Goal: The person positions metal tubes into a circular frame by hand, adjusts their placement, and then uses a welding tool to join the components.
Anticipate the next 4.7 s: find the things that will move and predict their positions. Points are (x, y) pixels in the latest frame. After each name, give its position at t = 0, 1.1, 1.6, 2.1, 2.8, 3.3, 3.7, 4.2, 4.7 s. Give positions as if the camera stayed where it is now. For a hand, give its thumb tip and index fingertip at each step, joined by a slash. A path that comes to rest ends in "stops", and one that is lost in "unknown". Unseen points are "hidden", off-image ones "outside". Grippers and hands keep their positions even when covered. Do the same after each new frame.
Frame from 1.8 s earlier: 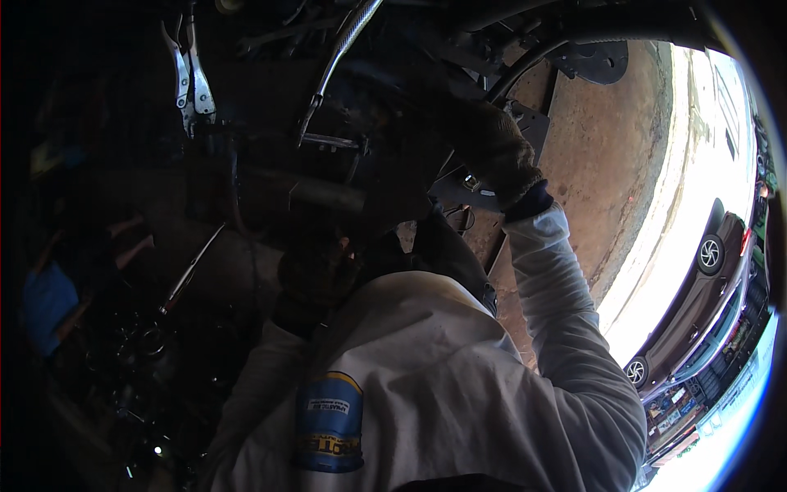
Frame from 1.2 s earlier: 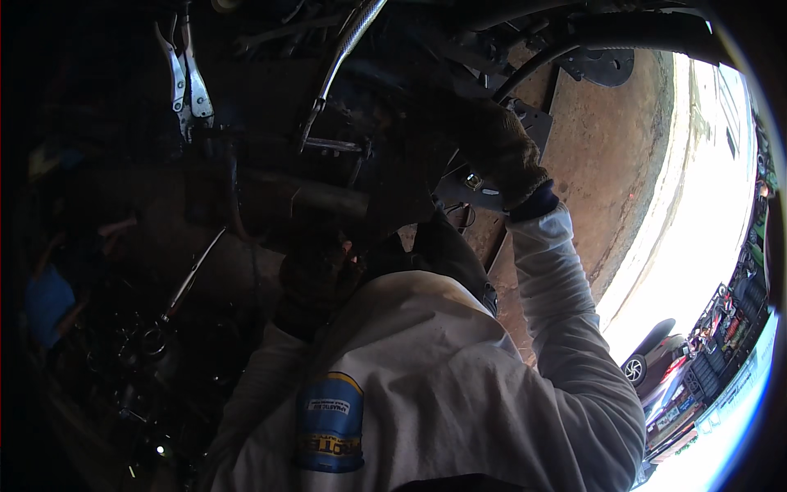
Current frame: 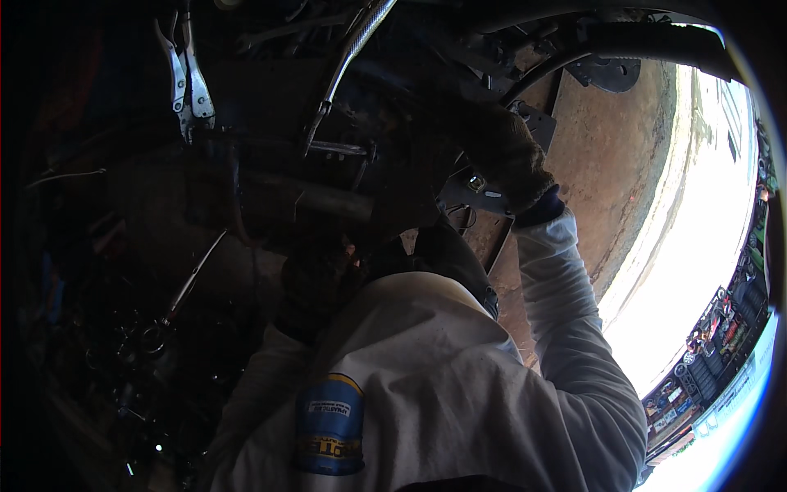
left hand: (357, 262)/(349, 245) (357, 264)/(353, 243) (355, 263)/(353, 240) (358, 258)/(349, 239) (363, 260)/(357, 235) (454, 191)/(461, 157) (452, 196)/(461, 160) (446, 206)/(453, 173) (442, 209)/(452, 176)
right hand: (466, 129)/(454, 109) (461, 132)/(454, 114) (458, 130)/(450, 114) (477, 107)/(454, 98) (474, 133)/(448, 128) (507, 126)/(479, 111) (476, 176)/(475, 158) (455, 197)/(452, 182) (449, 220)/(447, 195)

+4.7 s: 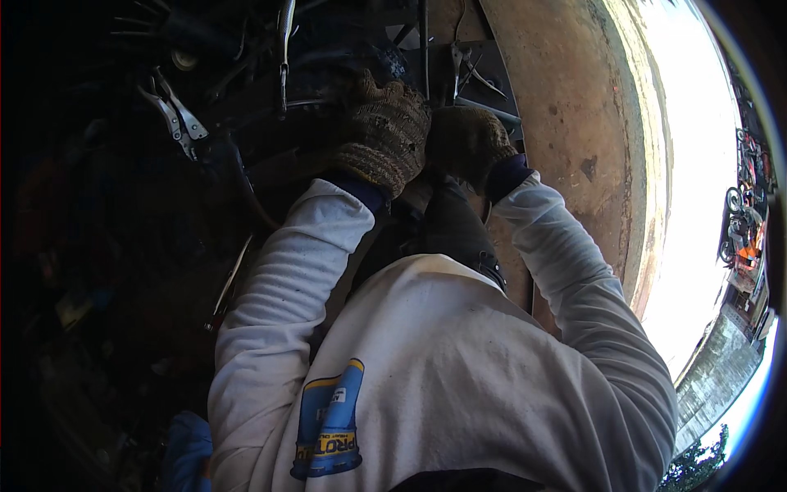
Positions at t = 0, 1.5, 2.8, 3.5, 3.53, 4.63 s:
left hand: (424, 136)/(417, 108) (394, 104)/(407, 88) (448, 116)/(412, 89) (393, 156)/(317, 158) (386, 164)/(311, 168) (434, 112)/(386, 106)
right hand: (434, 139)/(421, 123) (422, 124)/(414, 116) (431, 106)/(413, 109) (403, 106)/(357, 106) (405, 107)/(358, 108) (421, 114)/(349, 117)

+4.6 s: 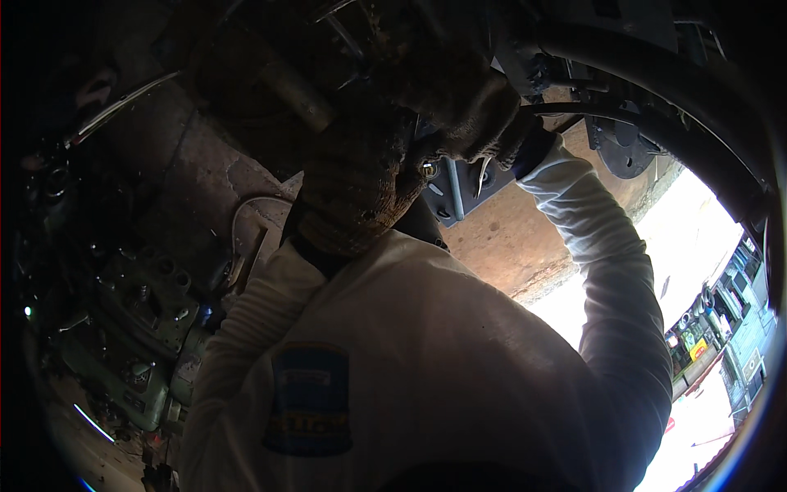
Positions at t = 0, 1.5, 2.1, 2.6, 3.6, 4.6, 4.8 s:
left hand: (424, 168)/(406, 116) (401, 183)/(420, 155) (403, 170)/(420, 131) (400, 171)/(420, 119) (410, 161)/(435, 115) (396, 137)/(420, 91) (398, 140)/(421, 92)
right hand: (415, 154)/(373, 85) (450, 188)/(466, 178) (455, 183)/(460, 180) (449, 186)/(460, 183) (330, 278)/(336, 276) (389, 290)/(385, 286) (365, 299)/(363, 295)

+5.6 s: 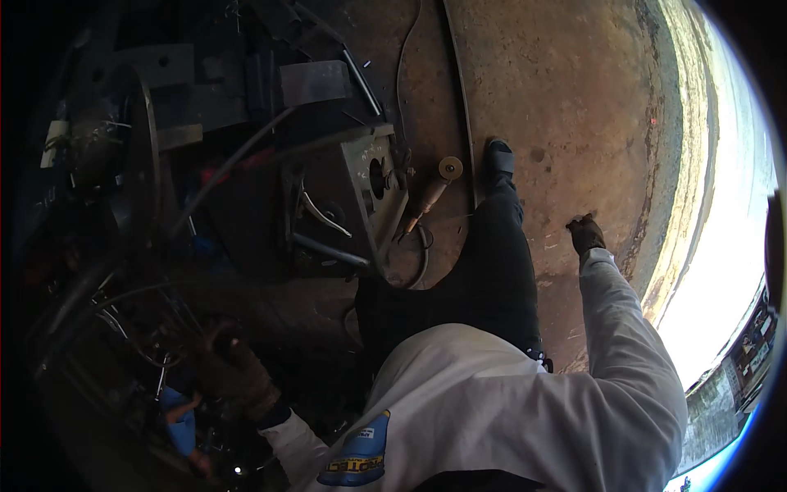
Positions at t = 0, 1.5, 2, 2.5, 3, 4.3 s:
shiny silver metal tube: (362, 84) (362, 84) (362, 84) (364, 81) (371, 83) (429, 184)
left hand: (247, 335)/(220, 327) (393, 213)/(377, 200) (398, 221)/(380, 198) (419, 249)/(415, 222) (416, 254)/(417, 230) (429, 215)/(413, 197)
right hand: (567, 223)/(575, 221) (480, 153)/(484, 157) (377, 113)/(383, 109) (376, 106)/(380, 98) (382, 99)/(387, 88) (466, 258)/(456, 239)

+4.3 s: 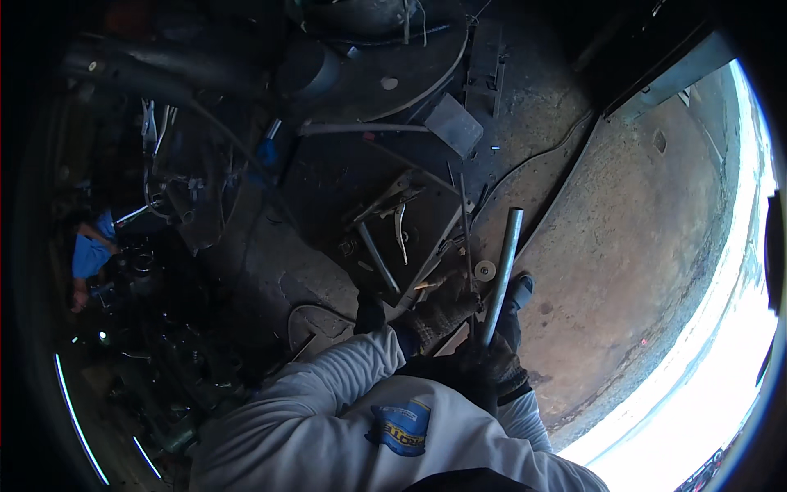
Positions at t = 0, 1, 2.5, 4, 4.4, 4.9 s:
shiny silver metal tube: (502, 279) (526, 265) (484, 213) (358, 40) stops
thin straight metal rod: (467, 246) (259, 198) (458, 192) hidden hidden (298, 368)
left hand: (472, 295)/(472, 274) (271, 210)/(275, 183) (456, 301)/(458, 286) (347, 342)/(344, 337) (315, 364)/(314, 363) (297, 381)/(296, 379)
right hand: (473, 343)/(474, 325) (512, 318)/(519, 315) (468, 300)/(479, 276) (310, 155)/(288, 96) (237, 93)/(240, 68) (283, 59)/(293, 41)

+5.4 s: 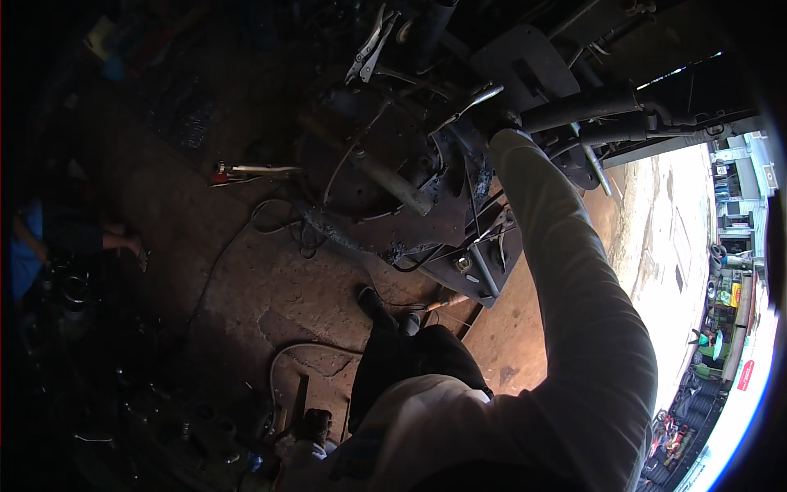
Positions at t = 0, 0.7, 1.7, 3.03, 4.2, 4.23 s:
dark gray metal tube: hidden hidden (535, 214) (465, 263) (460, 215) (460, 216)
left hand: (332, 412)/(331, 415) (325, 408)/(327, 412) (307, 378)/(306, 373) (362, 262)/(373, 242) (446, 163)/(460, 160) (445, 164)/(459, 160)
right hand: (463, 102)/(470, 93) (464, 99)/(470, 92) (536, 227)/(519, 209) (458, 288)/(465, 262) (462, 240)/(457, 234) (462, 239)/(455, 235)

